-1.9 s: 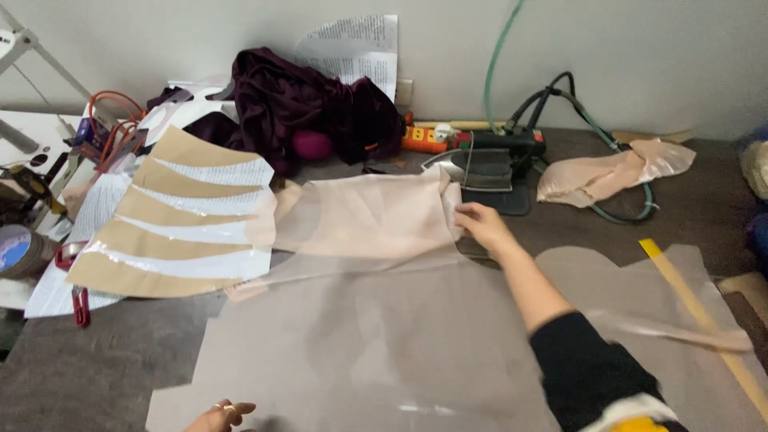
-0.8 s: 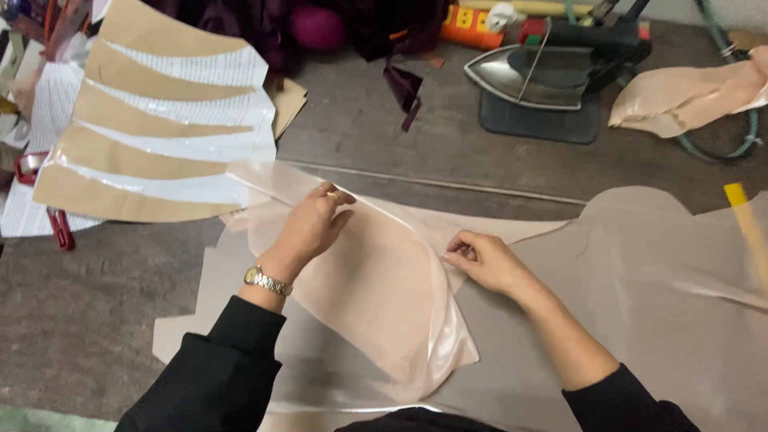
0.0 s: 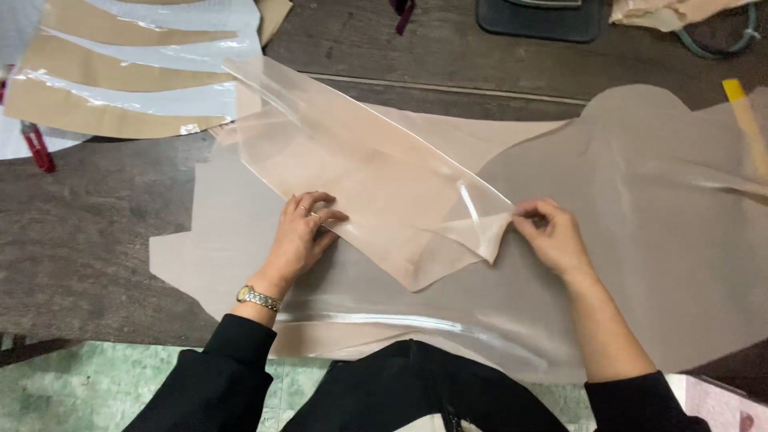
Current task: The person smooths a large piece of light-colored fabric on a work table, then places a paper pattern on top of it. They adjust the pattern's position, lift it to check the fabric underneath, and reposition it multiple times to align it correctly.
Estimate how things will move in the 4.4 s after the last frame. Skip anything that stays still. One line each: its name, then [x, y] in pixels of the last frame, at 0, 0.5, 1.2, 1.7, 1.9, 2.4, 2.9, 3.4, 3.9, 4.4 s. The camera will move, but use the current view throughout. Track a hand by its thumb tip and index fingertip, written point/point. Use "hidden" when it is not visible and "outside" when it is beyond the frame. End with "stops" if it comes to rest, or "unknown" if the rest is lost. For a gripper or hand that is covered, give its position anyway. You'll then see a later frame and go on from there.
large sheer peach fabric: [432, 234] [421, 232] [425, 225] [420, 221] [415, 219] [406, 214] [411, 212] [409, 221] [412, 226] [414, 226]
left hand: [337, 237]/[343, 220] [338, 236]/[344, 222] [339, 161]/[330, 182] [307, 159]/[310, 153] [301, 167]/[305, 163] [399, 207]/[400, 183] [402, 199]/[407, 202] [405, 197]/[407, 205] [405, 189]/[410, 190] [405, 191]/[408, 189]
right hand: [514, 218]/[515, 214] [485, 261]/[481, 241] [456, 208]/[456, 208] [433, 191]/[429, 172] [422, 185]/[422, 176] [421, 193]/[418, 191] [438, 198]/[436, 174] [420, 199]/[415, 196] stops

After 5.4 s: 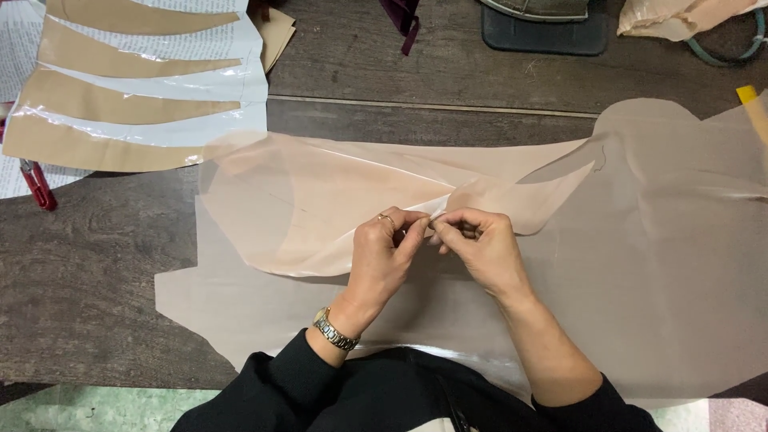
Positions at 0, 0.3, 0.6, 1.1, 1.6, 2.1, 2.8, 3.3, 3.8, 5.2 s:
large sheer peach fabric: [432, 257] [433, 257] [432, 257] [430, 259] [431, 260] [423, 247] [432, 253] [432, 253] [442, 254] [466, 173]
left hand: [424, 221]/[428, 220] [427, 224]/[430, 222] [426, 226]/[429, 226] [425, 226]/[427, 224] [426, 226]/[428, 226] [393, 232]/[397, 241] [412, 221]/[413, 224] [413, 225]/[411, 230] [409, 281]/[398, 280] [328, 125]/[318, 99]
right hand: [433, 228]/[431, 224] [435, 228]/[433, 224] [436, 231]/[434, 228] [436, 232]/[432, 229] [443, 230]/[440, 226] [607, 105]/[597, 107] [441, 225]/[446, 205] [444, 213]/[445, 214] outside/[760, 43] [597, 76]/[597, 74]

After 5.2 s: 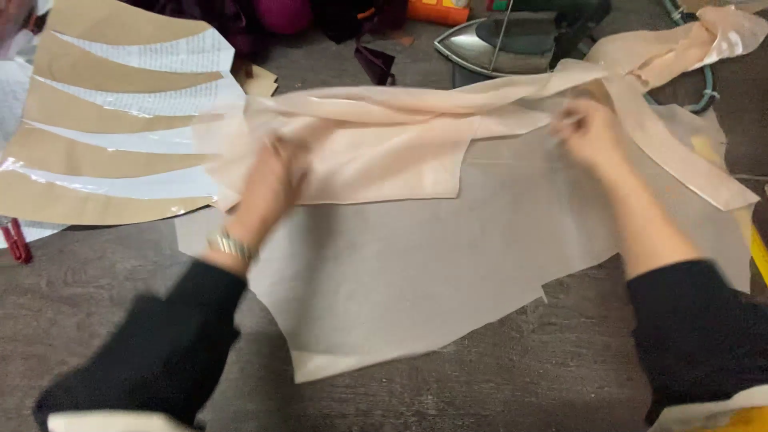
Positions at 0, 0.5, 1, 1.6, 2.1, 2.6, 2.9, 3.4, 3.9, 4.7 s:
large sheer peach fabric: [438, 210] [456, 212] [469, 247] [474, 259] [482, 264] [528, 295] [475, 258] [448, 260] [442, 260] [446, 250]
left hand: [306, 168]/[296, 144] [333, 366]/[345, 348] [271, 387]/[282, 381] [390, 329]/[375, 284] [352, 283]/[343, 278] [58, 203]/[92, 183] [260, 351]/[275, 302] [308, 350]/[317, 323] [309, 361]/[300, 335] [90, 236]/[75, 245]
right hand: [554, 121]/[554, 119] [610, 211]/[609, 206] [555, 207]/[558, 201] [469, 185]/[465, 179] [489, 272]/[468, 251] [694, 47]/[693, 42] [552, 238]/[538, 222] [524, 285]/[506, 274] [532, 324]/[522, 323] [593, 325]/[562, 324]

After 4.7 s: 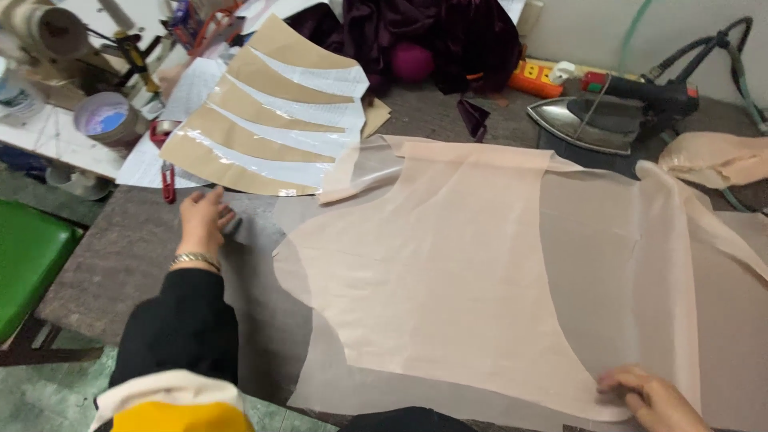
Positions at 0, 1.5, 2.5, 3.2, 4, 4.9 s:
large sheer peach fabric: [492, 288] [539, 317] stops
brown and white paper pattern: [270, 116] [400, 126] [440, 256] [443, 250] [431, 260] [432, 261]
right hand: [637, 400]/[601, 390] [583, 208]/[606, 137] [523, 257]/[524, 245] [519, 251]/[521, 241] [525, 262]/[538, 258] [524, 267]/[527, 258]

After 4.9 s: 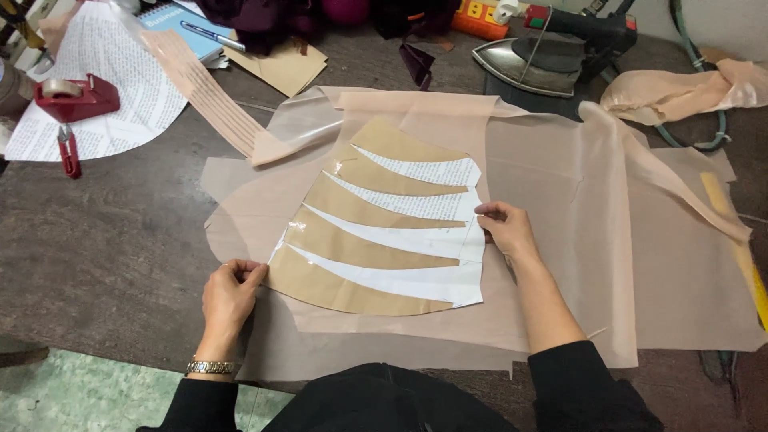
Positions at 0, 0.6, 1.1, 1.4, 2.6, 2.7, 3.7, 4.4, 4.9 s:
brown and white paper pattern: [386, 222] [388, 225] [387, 223] [388, 223] [388, 220] [386, 221] [397, 185] [389, 197] [381, 215]
left hand: [266, 270]/[259, 273] [271, 274]/[260, 276] [268, 268]/[257, 273] [252, 264]/[248, 267] [267, 260]/[258, 267] [269, 260]/[258, 263] [250, 227]/[249, 215] [295, 231]/[304, 224] [306, 227]/[298, 207]
right hand: [475, 219]/[478, 209] [490, 241]/[497, 239] [483, 245]/[494, 236] [482, 244]/[493, 238] [482, 243]/[493, 240] [482, 243]/[493, 239] [521, 191]/[525, 185] [484, 217]/[476, 219] [485, 229]/[472, 233]

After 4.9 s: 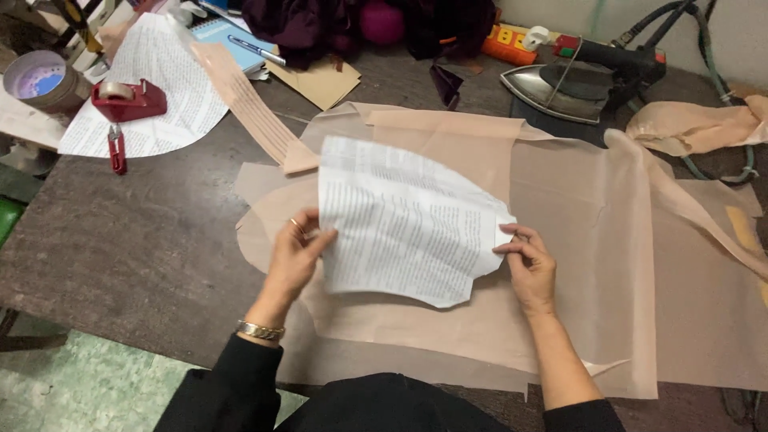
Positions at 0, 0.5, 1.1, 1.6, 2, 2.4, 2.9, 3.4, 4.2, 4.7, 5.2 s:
brown and white paper pattern: [408, 226] [415, 124] [415, 237] [413, 237] [407, 232] [410, 236] [412, 234] [423, 212] [436, 240] [419, 246] [409, 236]
left hand: [336, 233]/[330, 213] [459, 242]/[456, 235] [321, 258]/[315, 240] [300, 264]/[304, 251] [300, 264]/[303, 252] [306, 265]/[310, 252] [309, 264]/[315, 252] [306, 252]/[297, 206] [333, 254]/[336, 256] [320, 265]/[320, 272] [315, 278]/[316, 286]
right hand: [508, 246]/[495, 250] [515, 246]/[467, 209] [475, 242]/[472, 238] [492, 245]/[492, 244] [509, 256]/[509, 257] [509, 262]/[507, 263] [496, 264]/[489, 244] [547, 155]/[556, 154] [510, 209]/[509, 213] [503, 217]/[502, 219] [540, 268]/[533, 278]

